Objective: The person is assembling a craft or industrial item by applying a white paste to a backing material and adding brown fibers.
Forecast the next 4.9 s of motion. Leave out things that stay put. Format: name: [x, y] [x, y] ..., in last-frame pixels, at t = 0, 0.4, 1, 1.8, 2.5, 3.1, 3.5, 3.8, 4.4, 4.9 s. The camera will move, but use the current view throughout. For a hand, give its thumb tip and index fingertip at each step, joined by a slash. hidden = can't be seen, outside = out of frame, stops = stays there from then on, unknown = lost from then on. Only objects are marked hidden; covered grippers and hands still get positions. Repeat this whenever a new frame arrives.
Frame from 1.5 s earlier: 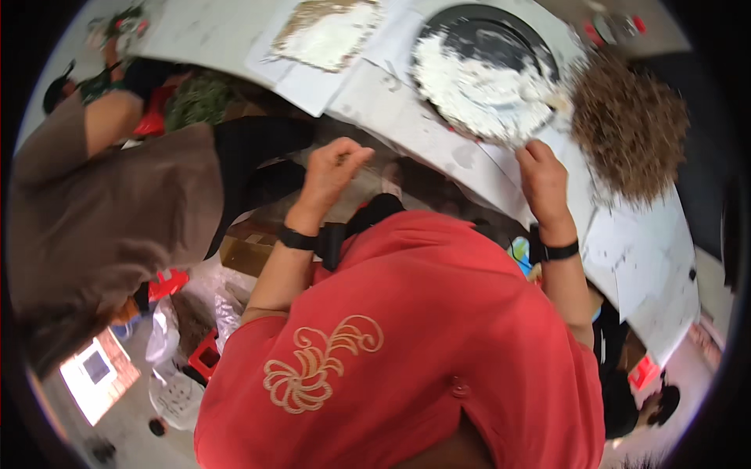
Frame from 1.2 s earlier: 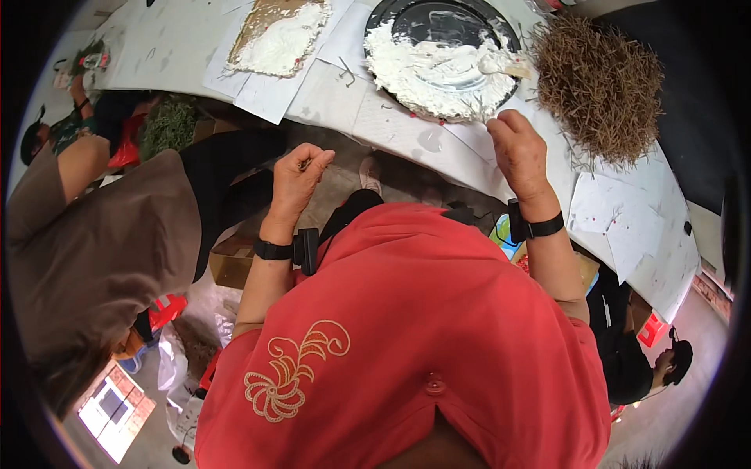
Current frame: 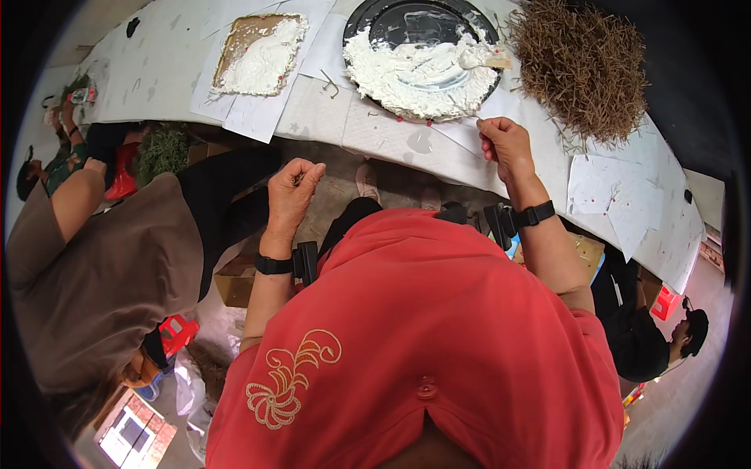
small branched brown twig: [466, 108] [463, 108] [463, 97] [460, 105] [498, 103] [583, 131] [610, 181] [606, 189] [599, 189] [613, 193]
small branched brown twig: hidden hidden hidden [335, 188] hidden hidden hidden hidden [344, 148] [351, 152]
left hand: [321, 167]/[317, 176] [324, 166]/[320, 176] [319, 165]/[315, 174] [328, 163]/[320, 171] [338, 162]/[329, 169] [350, 149]/[341, 157] [341, 150]/[335, 157] [355, 134]/[360, 135] [325, 130]/[330, 125] [333, 134]/[337, 130]
right hand: [479, 121]/[481, 126] [472, 118]/[476, 123] [479, 116]/[481, 115] [483, 117]/[486, 117] [510, 114]/[513, 114] [580, 150]/[579, 149] [608, 191]/[606, 193] [607, 197]/[605, 200] [590, 201]/[587, 205] [601, 198]/[598, 201]

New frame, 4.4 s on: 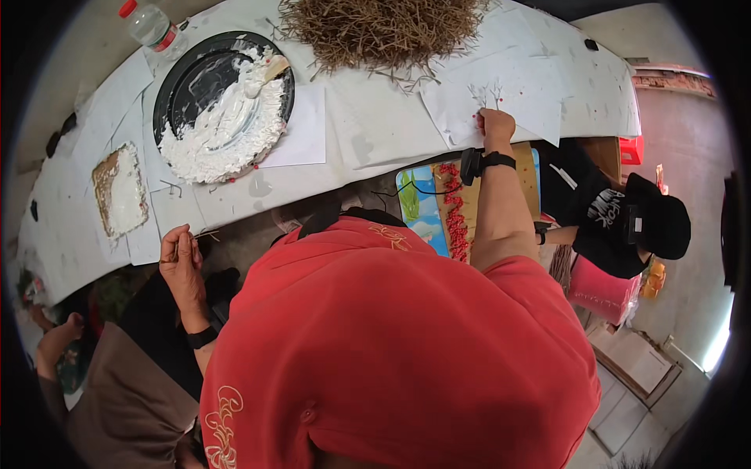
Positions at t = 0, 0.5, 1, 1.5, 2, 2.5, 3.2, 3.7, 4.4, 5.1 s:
small branched brown twig: [479, 96] [493, 91] stops
small branched brown twig: [207, 236] [213, 236] [225, 237] [235, 217] [248, 193] [238, 189] [257, 208] [269, 125] [265, 131] [263, 133]
left hand: [184, 234]/[186, 226] [190, 233]/[193, 227] [202, 235]/[203, 227] [214, 217]/[215, 206] [230, 191]/[235, 176] [218, 202]/[227, 188] [255, 216]/[263, 217] [231, 246]/[240, 250] [218, 245]/[227, 248] [214, 248]/[221, 248]
right hand: [481, 111]/[479, 117] [488, 102]/[487, 107] [510, 107]/[509, 110] [487, 87]/[485, 91] [266, 193]/[258, 187] [258, 189]/[259, 187] [270, 200]/[255, 204] [297, 130]/[289, 126] [287, 135]/[283, 131] [290, 129]/[279, 127]

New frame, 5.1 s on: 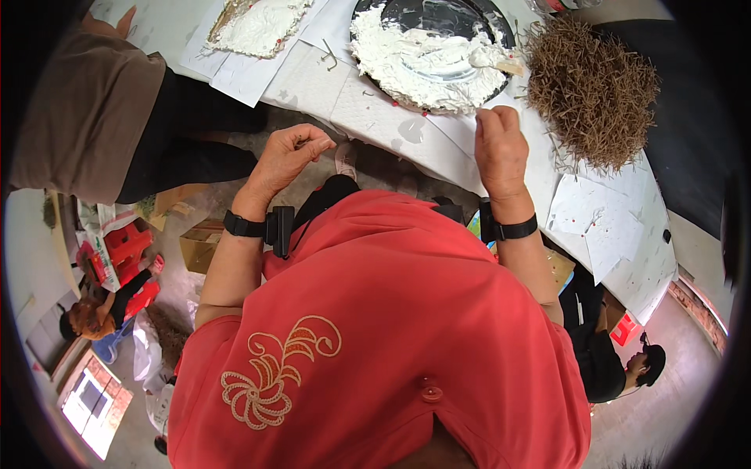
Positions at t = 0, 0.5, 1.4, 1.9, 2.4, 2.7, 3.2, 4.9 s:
small branched brown twig: [466, 101] [462, 101] [466, 108] [468, 102] [470, 97] [463, 122] [484, 98] [462, 97]
right hand: [487, 120]/[484, 112] [482, 122]/[478, 116] [484, 126]/[485, 123] [486, 123]/[488, 118] [490, 121]/[491, 115] [487, 133]/[486, 126] [504, 122]/[506, 114] [476, 114]/[479, 114]

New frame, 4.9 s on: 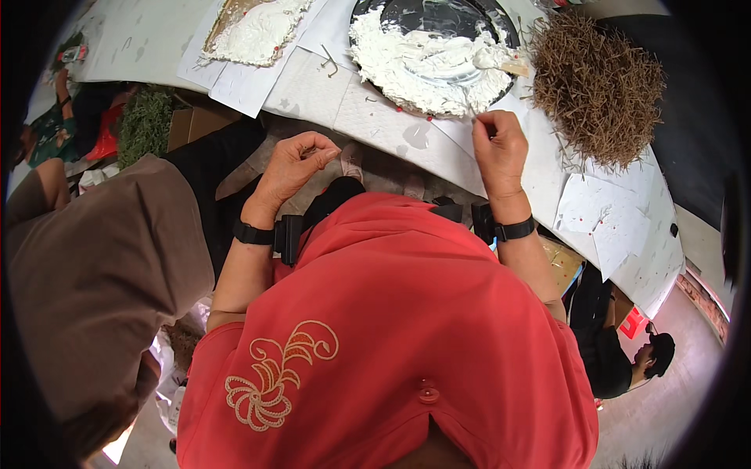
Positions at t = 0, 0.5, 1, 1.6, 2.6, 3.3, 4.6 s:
small branched brown twig: [467, 100] [463, 113] [486, 99] [466, 104] [468, 105] [462, 118] hidden
left hand: [335, 152]/[335, 152] [330, 150]/[332, 150] [334, 152]/[334, 151] [333, 157]/[337, 157] [356, 207]/[363, 187] [330, 190]/[338, 183] [337, 161]/[345, 163]
right hand: [481, 117]/[484, 117] [485, 131]/[484, 127] [495, 122]/[501, 120] [477, 124]/[481, 126] [477, 121]/[481, 124] [482, 133]/[484, 135] [612, 236]/[610, 234]

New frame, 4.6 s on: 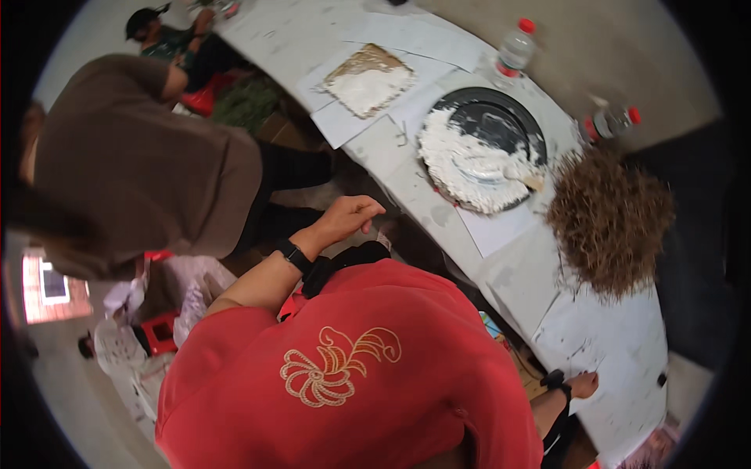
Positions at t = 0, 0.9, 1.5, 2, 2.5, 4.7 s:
small forked brown twig: hidden [417, 162] [413, 186] [475, 204] [483, 204] [490, 198]
left hand: [376, 206]/[381, 212] [416, 171]/[420, 173] [403, 190]/[407, 192] [392, 176]/[396, 180] [372, 168]/[379, 170] [369, 174]/[374, 174]
right hand: [595, 373]/[595, 372] [418, 173]/[418, 153] [422, 194]/[420, 184] [484, 220]/[487, 210] [487, 227]/[486, 219] [497, 216]/[501, 214]

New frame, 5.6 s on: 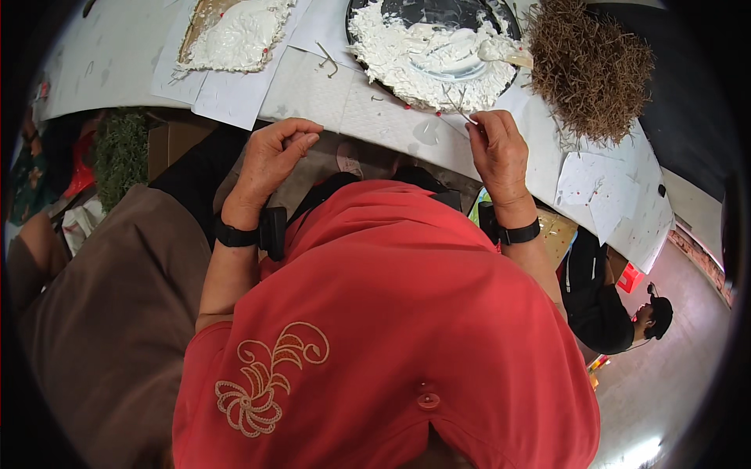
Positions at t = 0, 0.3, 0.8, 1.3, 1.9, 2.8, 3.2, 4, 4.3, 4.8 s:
small forked brown twig: [458, 104] [456, 104] [463, 98] [470, 103] [466, 100] [480, 93] [461, 98] [479, 102] [471, 97] [471, 99]
left hand: [313, 139]/[317, 130] [318, 139]/[322, 131] [321, 140]/[324, 132] [319, 140]/[322, 132] [315, 141]/[320, 133] [318, 137]/[321, 131] [313, 137]/[319, 129] [313, 136]/[316, 129] [310, 137]/[316, 129] [329, 145]/[336, 138]
right hand: [476, 126]/[478, 122] [475, 127]/[477, 123] [477, 123]/[476, 121] [489, 122]/[490, 120] [480, 114]/[485, 114] [496, 108]/[500, 103] [478, 124]/[478, 120] [496, 107]/[494, 112] [484, 109]/[490, 109] [483, 112]/[488, 113]

